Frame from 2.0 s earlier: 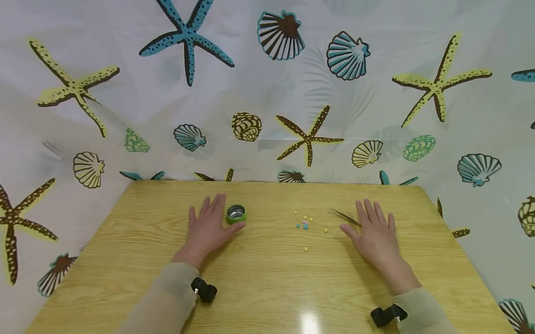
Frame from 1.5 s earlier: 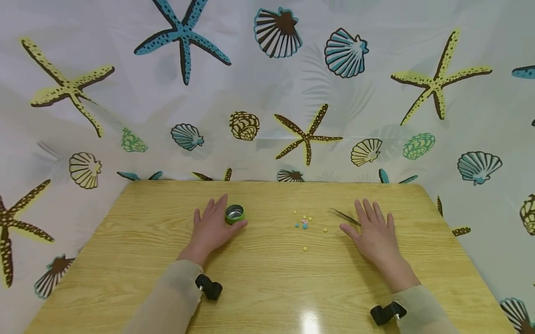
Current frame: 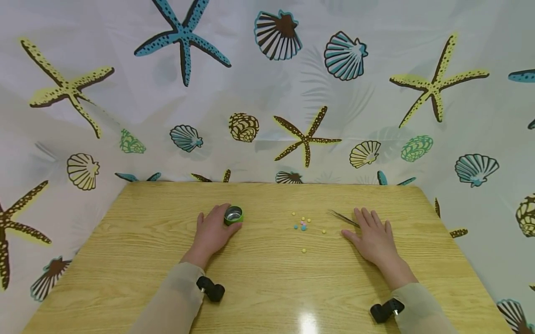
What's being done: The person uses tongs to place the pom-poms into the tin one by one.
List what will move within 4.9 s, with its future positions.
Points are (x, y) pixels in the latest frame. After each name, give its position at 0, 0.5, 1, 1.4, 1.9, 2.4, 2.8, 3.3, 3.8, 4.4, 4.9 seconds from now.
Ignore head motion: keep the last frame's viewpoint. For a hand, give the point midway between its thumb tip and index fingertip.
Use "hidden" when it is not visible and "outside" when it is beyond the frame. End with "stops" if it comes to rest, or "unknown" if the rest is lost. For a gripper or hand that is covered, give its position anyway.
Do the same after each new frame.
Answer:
small green metal tin: (233, 215) (234, 216) (243, 216) (250, 218) (260, 222) (268, 227) (271, 228) stops
left hand: (225, 209) (227, 210) (235, 210) (241, 213) (251, 216) (257, 220) stops

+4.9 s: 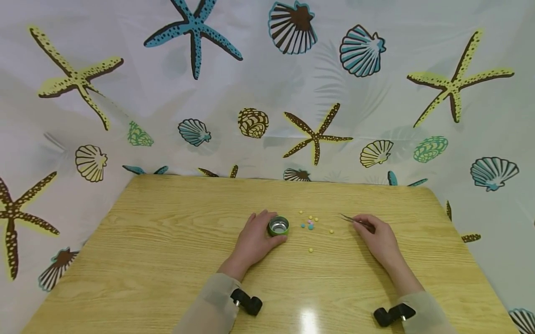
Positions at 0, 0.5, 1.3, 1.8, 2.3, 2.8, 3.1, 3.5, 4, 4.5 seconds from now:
thin metal tweezers: (355, 221) (352, 227) (351, 232) (351, 232) (343, 226) (326, 224) (319, 223) (311, 224) (304, 223) (303, 223)
yellow pom-pom: (331, 231) (331, 231) (331, 231) (332, 231) (325, 224) (307, 223) (301, 222) (293, 223) (286, 223) hidden
right hand: (332, 215) (328, 221) (326, 225) (327, 225) (321, 220) (305, 218) (299, 218) (291, 218) (285, 218) (284, 218)

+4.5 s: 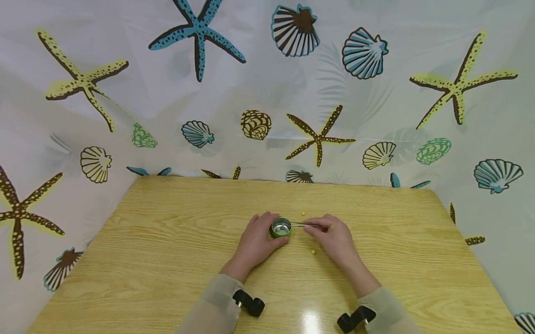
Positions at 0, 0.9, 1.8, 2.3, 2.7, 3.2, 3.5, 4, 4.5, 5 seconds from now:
thin metal tweezers: (305, 225) (329, 237) (335, 246) (334, 248) (334, 247) (334, 247) (333, 243) (323, 233) (309, 225) (304, 225)
yellow pom-pom: (313, 251) (313, 251) (313, 251) (313, 251) (313, 251) (313, 250) (312, 246) (304, 231) (290, 224) (286, 225)
right hand: (286, 219) (303, 229) (311, 239) (310, 240) (310, 240) (311, 239) (310, 236) (302, 225) (290, 219) (285, 219)

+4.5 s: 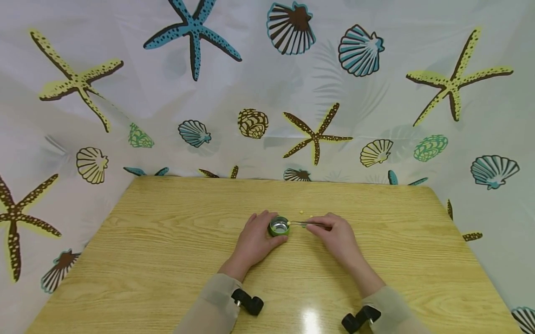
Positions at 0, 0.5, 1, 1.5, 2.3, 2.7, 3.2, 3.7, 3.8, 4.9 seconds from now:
thin metal tweezers: (307, 224) (303, 224) (302, 223) (314, 213) (321, 209) (319, 209) (318, 210) stops
right hand: (288, 218) (283, 217) (283, 217) (292, 210) (300, 205) (299, 205) stops

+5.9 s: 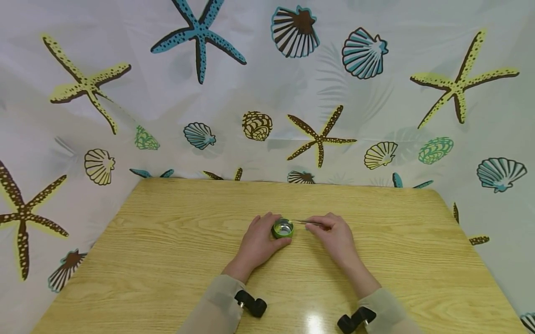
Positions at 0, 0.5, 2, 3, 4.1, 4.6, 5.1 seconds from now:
thin metal tweezers: (308, 222) (305, 225) (332, 216) (332, 218) (332, 220) (333, 219) (327, 221)
right hand: (288, 217) (285, 218) (310, 212) (311, 213) (311, 215) (311, 213) (306, 215)

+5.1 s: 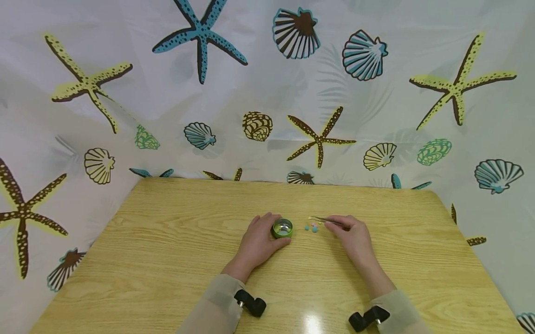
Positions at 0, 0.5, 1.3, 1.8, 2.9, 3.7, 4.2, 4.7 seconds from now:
thin metal tweezers: (326, 221) (313, 222) (304, 225) (306, 224) (334, 217) (338, 220) stops
yellow pom-pom: (309, 218) (296, 221) (287, 225) hidden hidden hidden hidden hidden
right hand: (306, 215) (293, 218) (285, 220) (287, 219) (311, 211) (316, 215) stops

